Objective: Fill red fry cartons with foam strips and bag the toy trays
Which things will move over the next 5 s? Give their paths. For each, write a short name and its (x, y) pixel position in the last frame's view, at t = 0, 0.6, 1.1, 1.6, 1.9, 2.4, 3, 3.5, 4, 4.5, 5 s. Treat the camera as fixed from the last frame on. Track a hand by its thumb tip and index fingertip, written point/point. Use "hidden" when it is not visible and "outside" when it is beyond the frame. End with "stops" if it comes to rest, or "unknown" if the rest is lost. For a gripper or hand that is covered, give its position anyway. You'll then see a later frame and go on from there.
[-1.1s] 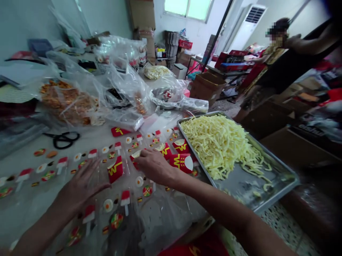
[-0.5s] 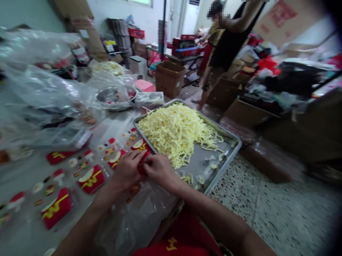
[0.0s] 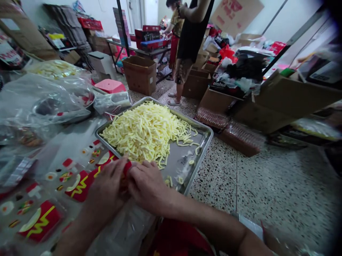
red fry carton: (126, 174) (179, 173) (180, 161) (182, 153) (181, 156) (179, 159) (176, 162) (184, 159) (175, 155) (180, 154) (181, 159)
small bunch of yellow foam strips: hidden (187, 139) (188, 140) (180, 149) (180, 152) (179, 154) (177, 163) (184, 159) (175, 150) (179, 155) (180, 160)
left hand: (132, 179)/(125, 155) (178, 182)/(179, 154) (181, 170)/(174, 149) (186, 162)/(182, 151) (185, 165)/(178, 151) (181, 165)/(179, 153) (181, 171)/(174, 151) (189, 169)/(182, 153) (179, 159)/(175, 151) (187, 162)/(178, 147) (187, 169)/(179, 151)
right hand: (131, 181)/(133, 181) (188, 142)/(185, 138) (192, 142)/(190, 140) (186, 152)/(184, 154) (184, 155)/(181, 156) (181, 162)/(179, 167) (184, 144)/(181, 146) (198, 145)/(195, 145) (177, 155)/(174, 158) (188, 129)/(188, 132) (187, 135)/(187, 134)

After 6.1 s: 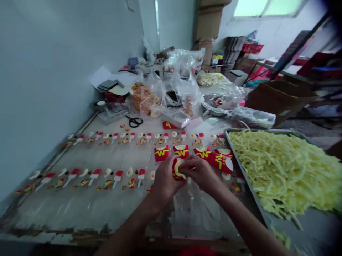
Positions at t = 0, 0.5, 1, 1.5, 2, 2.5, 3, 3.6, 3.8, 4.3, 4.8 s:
red fry carton: (178, 169) (139, 152) (139, 155) (140, 156) (143, 152) (143, 152) (143, 152) (143, 152) (143, 152) hidden hidden
red fry carton: (222, 163) (222, 163) (222, 163) (222, 163) (222, 163) (222, 163) (227, 158) (258, 190) (248, 189) (249, 186) (266, 195)
small bunch of yellow foam strips: (178, 167) (140, 146) (139, 150) (139, 148) (138, 147) hidden hidden hidden hidden hidden hidden
left hand: (184, 178)/(179, 158) (141, 162)/(135, 143) (136, 163)/(138, 148) (136, 160)/(138, 149) (136, 157)/(137, 146) (147, 160)/(150, 148) (168, 156)/(167, 146) (221, 184)/(228, 155) (241, 197)/(257, 177) (263, 200)/(263, 173) (278, 211)/(281, 181)
right hand: (180, 171)/(178, 172) (140, 150)/(141, 151) (143, 152)/(141, 153) (140, 149)/(141, 150) (208, 155)/(205, 156) (224, 163)/(224, 165) (232, 164)/(232, 170) (272, 204)/(274, 208) (260, 204)/(260, 208) outside/(337, 218) outside

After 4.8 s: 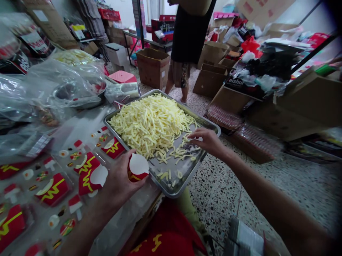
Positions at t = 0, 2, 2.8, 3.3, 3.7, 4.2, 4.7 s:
red fry carton: (137, 168) (174, 164) (165, 161) (171, 158) (173, 155) (169, 146) (149, 142)
small bunch of yellow foam strips: (186, 144) hidden (163, 162) (169, 159) (172, 155) (161, 148) (148, 141)
left hand: (146, 174)/(137, 150) (170, 158)/(171, 144) (170, 166)/(164, 142) (174, 167)/(170, 141) (177, 164)/(172, 139) (173, 153)/(166, 134) (157, 147)/(147, 126)

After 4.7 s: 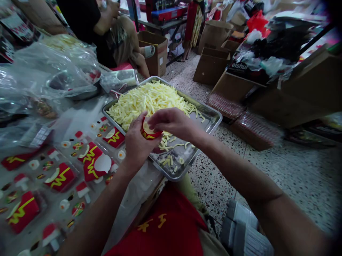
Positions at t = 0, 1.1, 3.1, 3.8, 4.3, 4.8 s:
red fry carton: (150, 129) (156, 146) outside hidden hidden hidden
red fry carton: (97, 167) (97, 167) (97, 167) (94, 164) (134, 156) (140, 145)
small bunch of yellow foam strips: (149, 127) (156, 144) hidden hidden hidden hidden
left hand: (158, 134)/(147, 113) (162, 152)/(155, 131) outside (104, 167)/(97, 149) (140, 162)/(136, 138) (148, 151)/(141, 129)
right hand: (156, 128)/(151, 128) (179, 145)/(178, 146) (102, 172)/(102, 174) (187, 137)/(185, 136) (185, 133)/(180, 131) (187, 143)/(183, 143)

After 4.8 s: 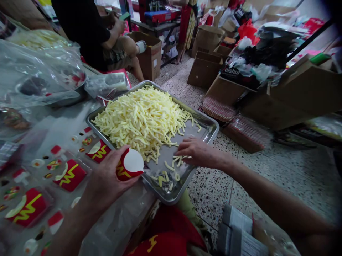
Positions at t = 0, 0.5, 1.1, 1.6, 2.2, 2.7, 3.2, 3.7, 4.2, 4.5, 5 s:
red fry carton: (129, 164) (144, 166) (151, 171) (162, 167) (155, 166) (155, 171) (155, 174) (159, 164) (146, 176) (152, 161) (147, 169)
small bunch of yellow foam strips: (178, 159) (172, 161) (169, 161) (165, 161) (152, 167) (152, 171) (151, 175) (159, 163) (155, 161) (153, 160) (148, 168)
left hand: (138, 171)/(130, 146) (149, 174)/(145, 148) (150, 176)/(151, 156) (170, 175)/(168, 153) (163, 172)/(155, 149) (159, 179)/(154, 152) (161, 179)/(153, 153) (162, 172)/(156, 150) (152, 174)/(151, 155) (160, 166)/(151, 145) (154, 173)/(147, 149)
right hand: (183, 158)/(178, 158) (179, 160)/(180, 163) (171, 165)/(170, 164) (171, 175)/(163, 173) (176, 151)/(174, 146) (177, 148)/(174, 145) (172, 139)/(171, 139) (167, 160)/(166, 161) (152, 174)/(145, 174) (177, 136)/(176, 135) (183, 140)/(181, 137)

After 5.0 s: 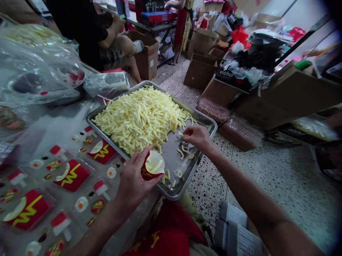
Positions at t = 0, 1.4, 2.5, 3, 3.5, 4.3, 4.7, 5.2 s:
red fry carton: (153, 166) (102, 202) hidden hidden hidden hidden hidden hidden
stack of flat red fry cartons: hidden outside outside outside outside outside outside (2, 155)
clear plastic sleeve: hidden (35, 147) (35, 147) (35, 147) (35, 147) (17, 148) (21, 145) (24, 138)
left hand: (159, 170)/(152, 146) (101, 221)/(65, 203) unknown
right hand: (184, 139)/(182, 135) (75, 233)/(72, 241) unknown

